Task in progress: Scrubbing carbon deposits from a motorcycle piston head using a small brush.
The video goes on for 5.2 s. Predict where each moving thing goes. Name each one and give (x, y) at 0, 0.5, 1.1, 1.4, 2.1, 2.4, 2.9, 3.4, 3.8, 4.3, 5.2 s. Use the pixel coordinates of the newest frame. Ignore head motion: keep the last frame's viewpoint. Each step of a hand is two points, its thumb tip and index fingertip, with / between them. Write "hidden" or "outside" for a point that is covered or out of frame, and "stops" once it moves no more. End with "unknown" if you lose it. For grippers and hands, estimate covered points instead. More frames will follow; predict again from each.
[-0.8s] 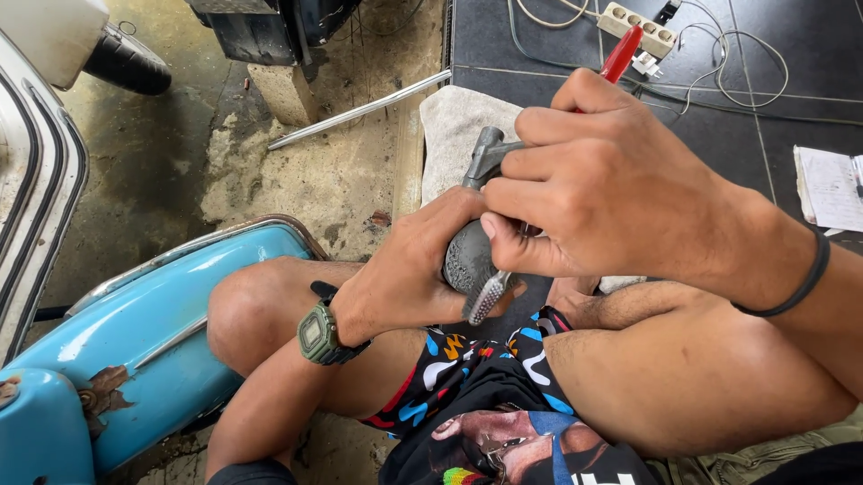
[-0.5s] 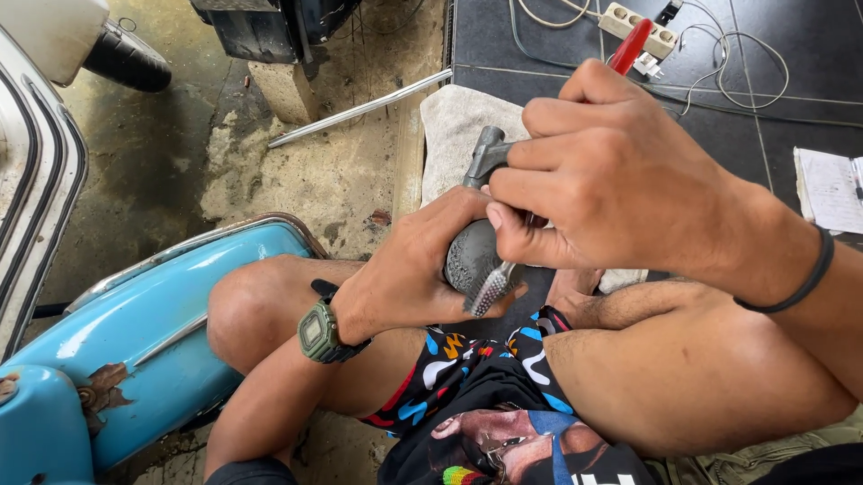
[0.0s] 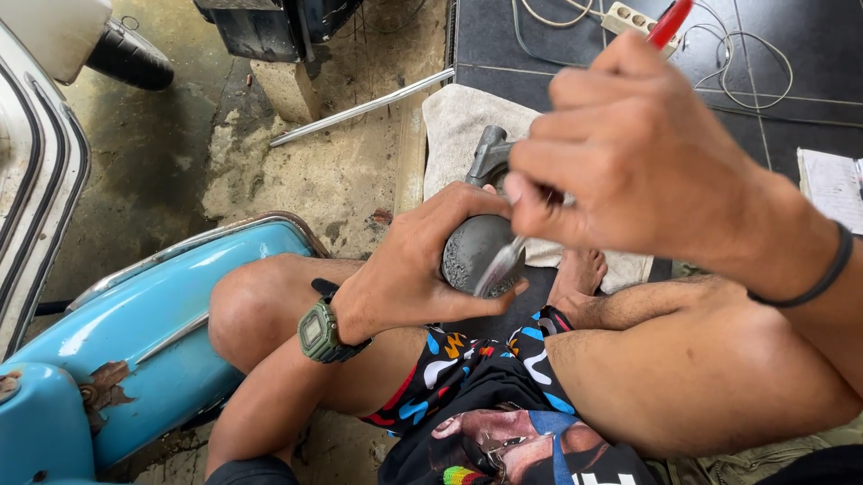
red-handled toothbrush: (511, 253) (511, 236) (508, 238) (502, 228) (506, 224) (507, 228) (507, 264) (508, 239) (504, 260) (508, 242) (500, 245)
left hand: (511, 288)/(507, 212) (510, 290)/(509, 215) (511, 287)/(505, 213) (512, 288)/(507, 210) (513, 289)/(505, 205) (513, 287)/(506, 214) (516, 288)/(505, 217) (513, 288)/(506, 217) (513, 287)/(505, 217) (510, 281)/(502, 209) (507, 272)/(494, 198)
right hand: (512, 163)/(552, 182) (518, 152)/(548, 170) (514, 157)/(545, 172) (516, 141)/(544, 164) (525, 135)/(557, 163) (519, 144)/(558, 172) (507, 183)/(545, 198) (523, 151)/(557, 181) (510, 173)/(550, 200) (517, 158)/(559, 186) (507, 161)/(548, 182)

